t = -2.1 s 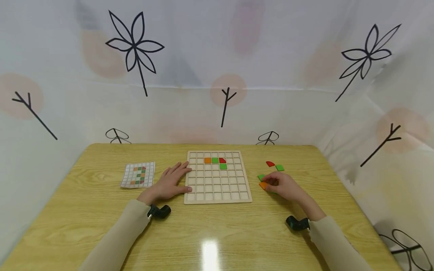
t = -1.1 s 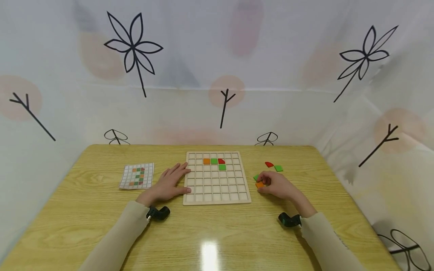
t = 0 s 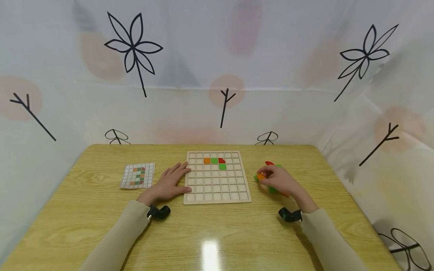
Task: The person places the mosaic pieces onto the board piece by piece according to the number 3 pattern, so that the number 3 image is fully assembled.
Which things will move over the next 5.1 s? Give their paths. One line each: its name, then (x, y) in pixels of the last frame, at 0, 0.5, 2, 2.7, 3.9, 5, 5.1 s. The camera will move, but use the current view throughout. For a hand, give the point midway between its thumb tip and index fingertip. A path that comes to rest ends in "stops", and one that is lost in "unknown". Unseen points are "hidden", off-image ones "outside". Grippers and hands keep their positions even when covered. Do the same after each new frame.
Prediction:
orange square tile: (261, 177) (247, 174) (225, 174) stops
right hand: (265, 178) (251, 176) (230, 174) (230, 174) (229, 175) (232, 172) (233, 170)

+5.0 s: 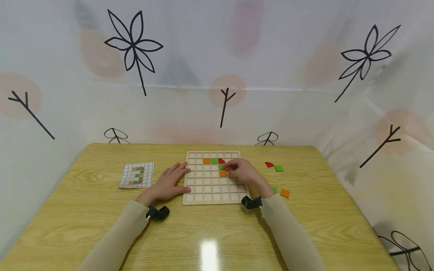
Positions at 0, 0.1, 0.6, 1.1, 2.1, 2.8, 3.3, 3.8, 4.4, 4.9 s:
right hand: (231, 172) (233, 171) (248, 168) (261, 173) (262, 178) (262, 180) (261, 181) (262, 179) (260, 177) (254, 177)

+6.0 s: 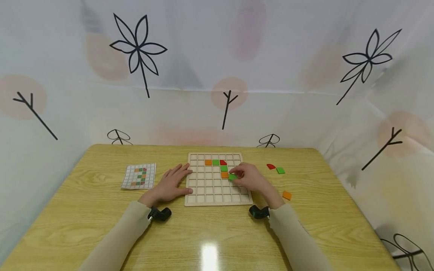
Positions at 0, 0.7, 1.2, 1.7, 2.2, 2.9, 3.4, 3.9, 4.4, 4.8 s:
green square tile: (232, 177) (221, 177) (217, 176) stops
right hand: (237, 179) (226, 178) (223, 177) (222, 177) (222, 176) (222, 176) (228, 174) (252, 174) (276, 181) (278, 187)

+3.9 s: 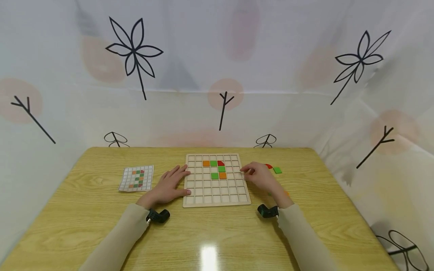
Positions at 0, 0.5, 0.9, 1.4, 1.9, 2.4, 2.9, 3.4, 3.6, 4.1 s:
green square tile: (270, 193) (270, 193) (270, 193) (272, 191) (270, 190) (271, 190) (271, 189) (271, 188) (269, 188) (265, 185)
right hand: (249, 175) (273, 181) (275, 187) (277, 192) (275, 191) (276, 191) (276, 191) (276, 190) (275, 190) (270, 188)

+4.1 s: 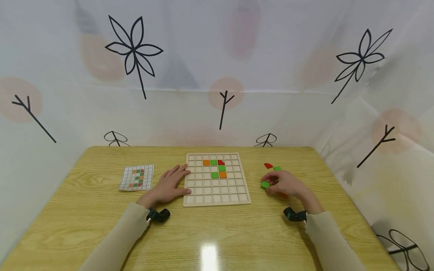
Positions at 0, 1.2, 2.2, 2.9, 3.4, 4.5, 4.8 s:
green square tile: (265, 184) (230, 182) (226, 183) stops
right hand: (270, 187) (237, 183) (231, 184) (231, 184) (231, 182) (232, 181) (236, 177)

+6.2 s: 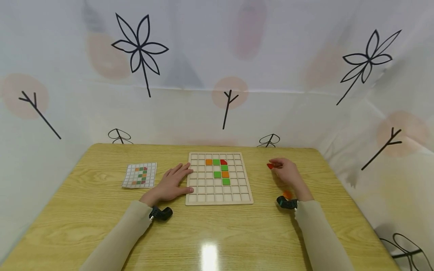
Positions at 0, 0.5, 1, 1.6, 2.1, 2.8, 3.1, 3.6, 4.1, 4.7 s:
red quarter-circle tile: (270, 166) (271, 165) (271, 165) (272, 162) (272, 162) (260, 168) (254, 171) (244, 175) (234, 182) (228, 187)
right hand: (278, 165) (277, 166) (276, 166) (277, 164) (275, 164) (264, 168) (258, 170) (249, 176) (239, 183) (234, 188)

